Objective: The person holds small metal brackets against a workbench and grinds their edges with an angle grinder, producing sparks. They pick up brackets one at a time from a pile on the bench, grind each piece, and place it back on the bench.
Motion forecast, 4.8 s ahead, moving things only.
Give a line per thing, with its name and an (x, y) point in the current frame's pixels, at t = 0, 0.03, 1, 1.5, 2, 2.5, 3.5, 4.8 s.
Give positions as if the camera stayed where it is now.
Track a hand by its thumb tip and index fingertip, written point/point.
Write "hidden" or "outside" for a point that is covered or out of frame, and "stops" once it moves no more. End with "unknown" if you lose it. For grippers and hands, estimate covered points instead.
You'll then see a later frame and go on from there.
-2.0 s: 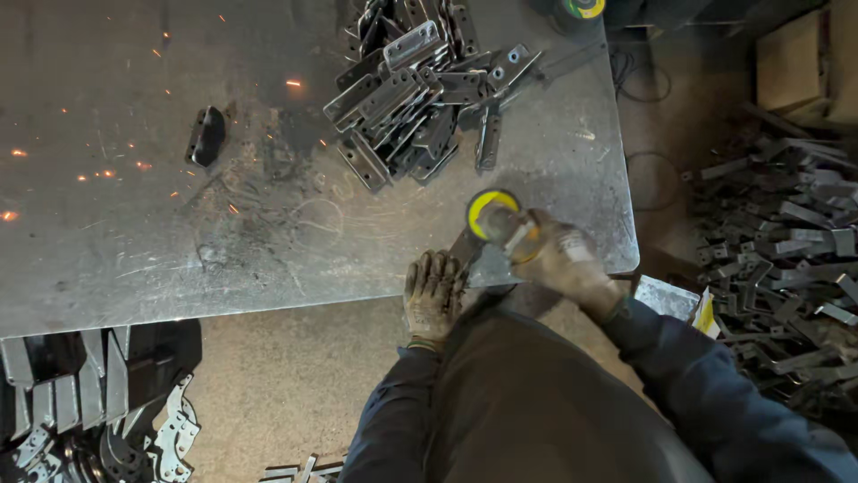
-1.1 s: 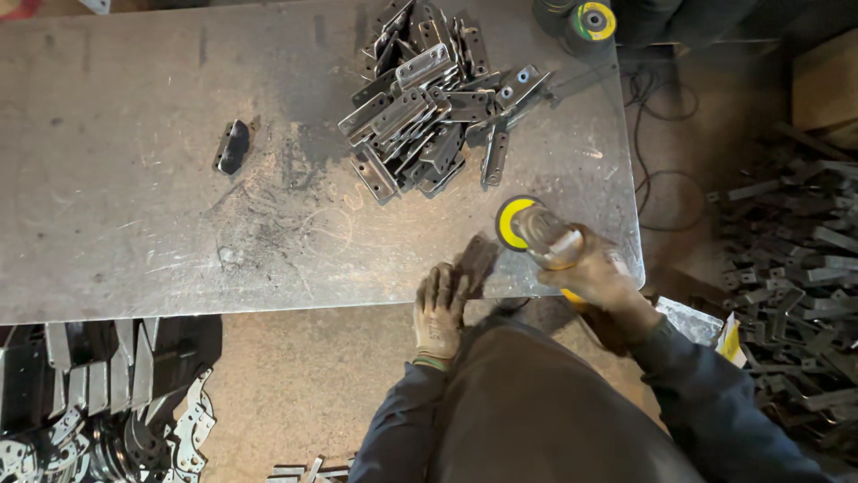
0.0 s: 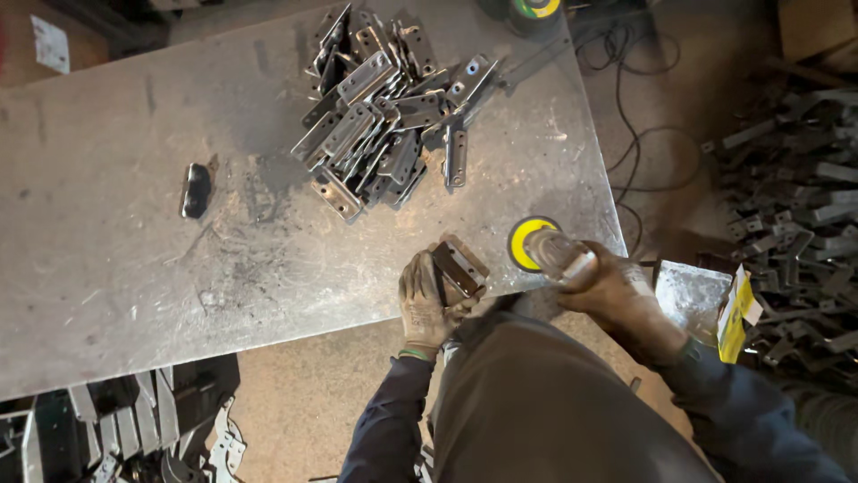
angle grinder with yellow disc: (566, 260) (563, 259) (491, 246) (487, 247) (485, 250) (472, 237) (488, 253) (488, 255)
left hand: (473, 299)/(422, 254) (473, 299)/(423, 252) (487, 290)/(435, 242) stops
right hand: (558, 300)/(573, 246) (556, 300)/(573, 246) (498, 275)/(506, 221) (496, 276)/(503, 225) (492, 275)/(500, 224) (484, 266)/(490, 219) (502, 282)/(502, 234) (493, 282)/(496, 233)

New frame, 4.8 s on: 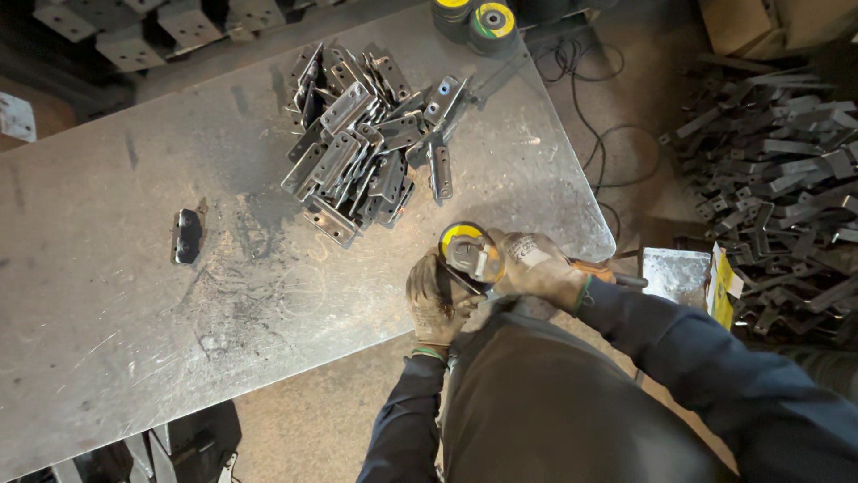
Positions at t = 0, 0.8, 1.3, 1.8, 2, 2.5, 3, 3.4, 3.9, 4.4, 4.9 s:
angle grinder with yellow disc: (483, 259) (525, 272) (497, 267) (498, 258) (496, 259) (522, 262) (497, 256) (494, 247) (571, 268) (566, 230) (523, 240)
left hand: (482, 295)/(431, 255) (481, 295)/(433, 252) (482, 293)/(436, 249) (482, 292)/(438, 247) (481, 294)/(436, 248) (483, 292)/(438, 248) (482, 294)/(439, 248) (478, 296)/(437, 250) (476, 302)/(436, 276) (537, 322)/(531, 294) (568, 311)/(558, 276)
right hand: (492, 284)/(488, 238) (545, 298)/(541, 257) (510, 294)/(509, 235) (510, 293)/(510, 240) (507, 290)/(507, 241) (538, 293)/(534, 250) (505, 287)/(507, 237) (506, 275)/(508, 238) (566, 303)/(574, 252) (553, 267)/(549, 228) (544, 298)/(549, 237)

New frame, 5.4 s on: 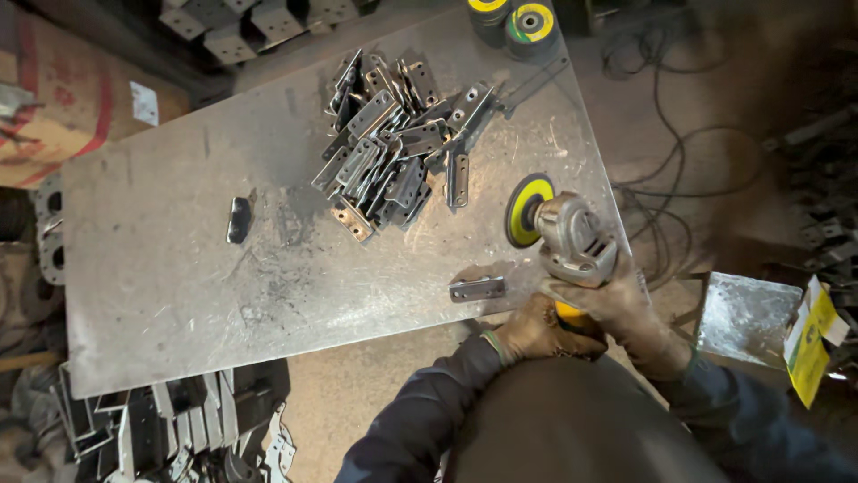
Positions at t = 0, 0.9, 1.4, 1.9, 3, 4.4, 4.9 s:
angle grinder with yellow disc: (576, 248) (613, 323) (520, 323) (492, 313) (487, 264) (503, 265) (543, 327)
small metal angle bracket: (477, 288) (463, 276) (463, 279) (464, 275) (464, 280) (472, 278) (459, 274)
left hand: (595, 349)/(599, 329) (470, 291)/(457, 278) (454, 269)/(450, 250) (460, 275)/(457, 268) (464, 270)/(465, 265) (465, 265)/(462, 261) (467, 285)/(450, 259)
right hand: (551, 286)/(562, 237) (573, 346)/(600, 304) (509, 357)/(543, 306) (487, 345)/(518, 296) (481, 302)/(512, 255) (502, 302)/(523, 262) (534, 366)/(545, 311)

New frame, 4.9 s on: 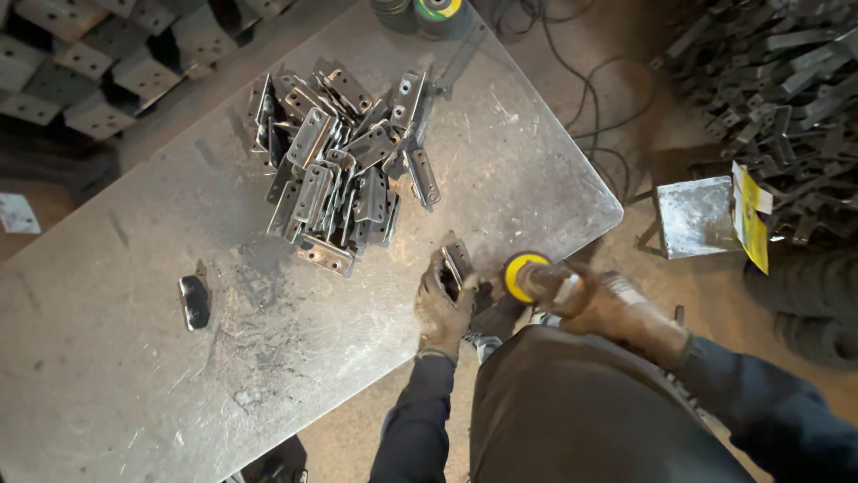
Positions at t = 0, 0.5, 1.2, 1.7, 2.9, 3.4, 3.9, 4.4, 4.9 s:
angle grinder with yellow disc: (554, 287) (597, 255) (563, 239) (524, 269) (571, 245) (567, 244) (562, 260) (576, 244) (521, 261)
small metal angle bracket: (456, 267) (449, 280) (460, 279) (482, 311) (476, 280) (497, 282) (479, 276) (446, 297) (481, 304)
left hand: (463, 276)/(437, 256) (450, 292)/(430, 275) (450, 297)/(446, 293) (486, 305)/(477, 293) (470, 279)/(464, 266) (488, 296)/(478, 263) (475, 290)/(454, 267) (436, 300)/(428, 288) (481, 292)/(481, 279)
right hand: (561, 327)/(548, 272) (595, 293)/(610, 239) (572, 280)/(561, 226) (546, 307)/(519, 235) (581, 286)/(567, 232) (577, 288)/(554, 242) (572, 299)/(560, 243) (582, 284)/(572, 238) (543, 300)/(523, 231)

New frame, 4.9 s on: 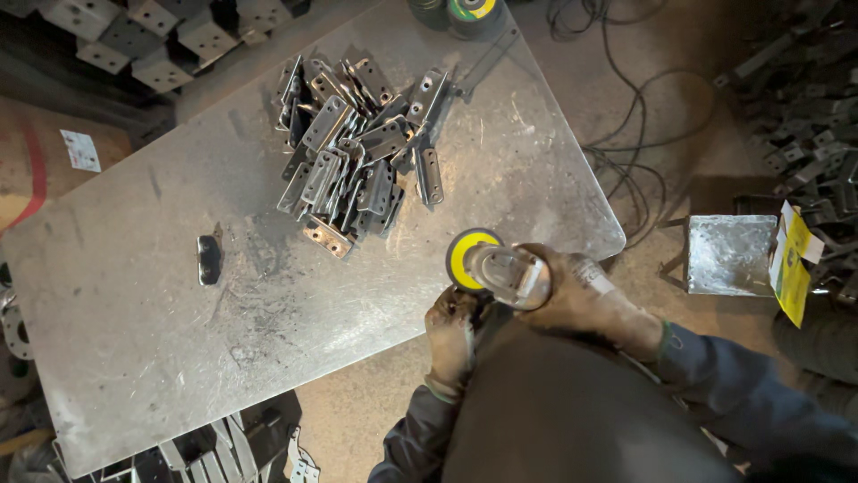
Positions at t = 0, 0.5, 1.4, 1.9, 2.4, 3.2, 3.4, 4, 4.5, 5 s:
angle grinder with yellow disc: (511, 275) (564, 258) (551, 279) (559, 273) (562, 287) (588, 267) (584, 266) (591, 261) (537, 279) (559, 272)
small metal angle bracket: (471, 309) (477, 292) (475, 293) (486, 291) (469, 290) (457, 292) (455, 288) (465, 274) (482, 302) (472, 291)
left hand: (472, 297)/(475, 284) (463, 307)/(458, 286) (470, 299)/(469, 278) (472, 306)/(467, 280) (457, 298)/(447, 279) (429, 300)/(469, 292) (446, 298)/(455, 293) (463, 282)/(457, 272) (489, 299)/(483, 285) (477, 300)/(474, 279)
right hand: (523, 318)/(519, 245) (563, 300)/(570, 248) (561, 320)/(563, 254) (560, 318)/(552, 269) (561, 328)/(551, 272) (585, 309)/(583, 265) (579, 308)/(580, 262) (584, 306)/(579, 262) (551, 317)/(547, 250) (565, 317)/(566, 258)

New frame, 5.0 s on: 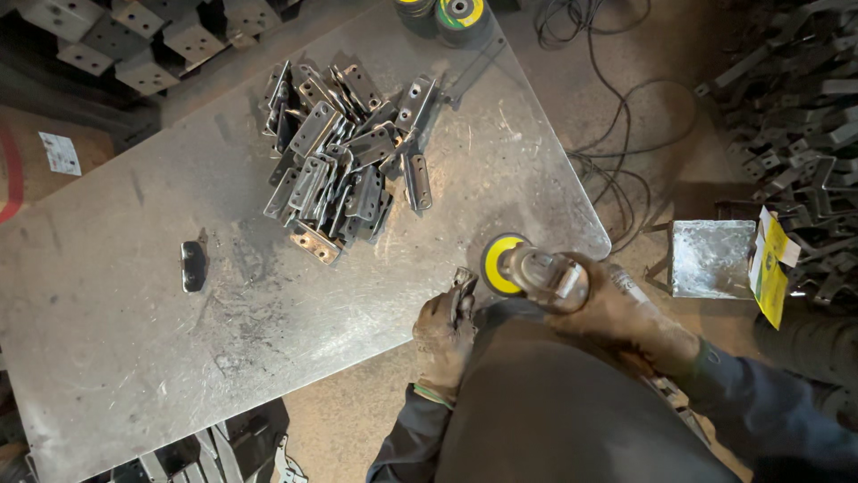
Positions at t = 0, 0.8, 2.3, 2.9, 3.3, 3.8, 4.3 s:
angle grinder with yellow disc: (547, 278) (555, 280) (570, 268) (531, 280) (557, 273) (575, 273) (557, 281)
small metal angle bracket: (461, 297) (469, 315) (446, 290) (463, 314) (469, 302) (436, 293) (462, 293)
left hand: (466, 305)/(463, 285) (463, 322)/(472, 298) (426, 283)/(429, 285) (466, 313)/(461, 293) (450, 329)/(447, 304) (425, 318)/(418, 303) (460, 301)/(456, 290)
right hand: (553, 322)/(553, 263) (560, 328)/(548, 284) (567, 313)/(554, 272) (537, 328)/(524, 265) (555, 314)/(544, 274) (562, 311)/(560, 285) (556, 324)/(553, 267)

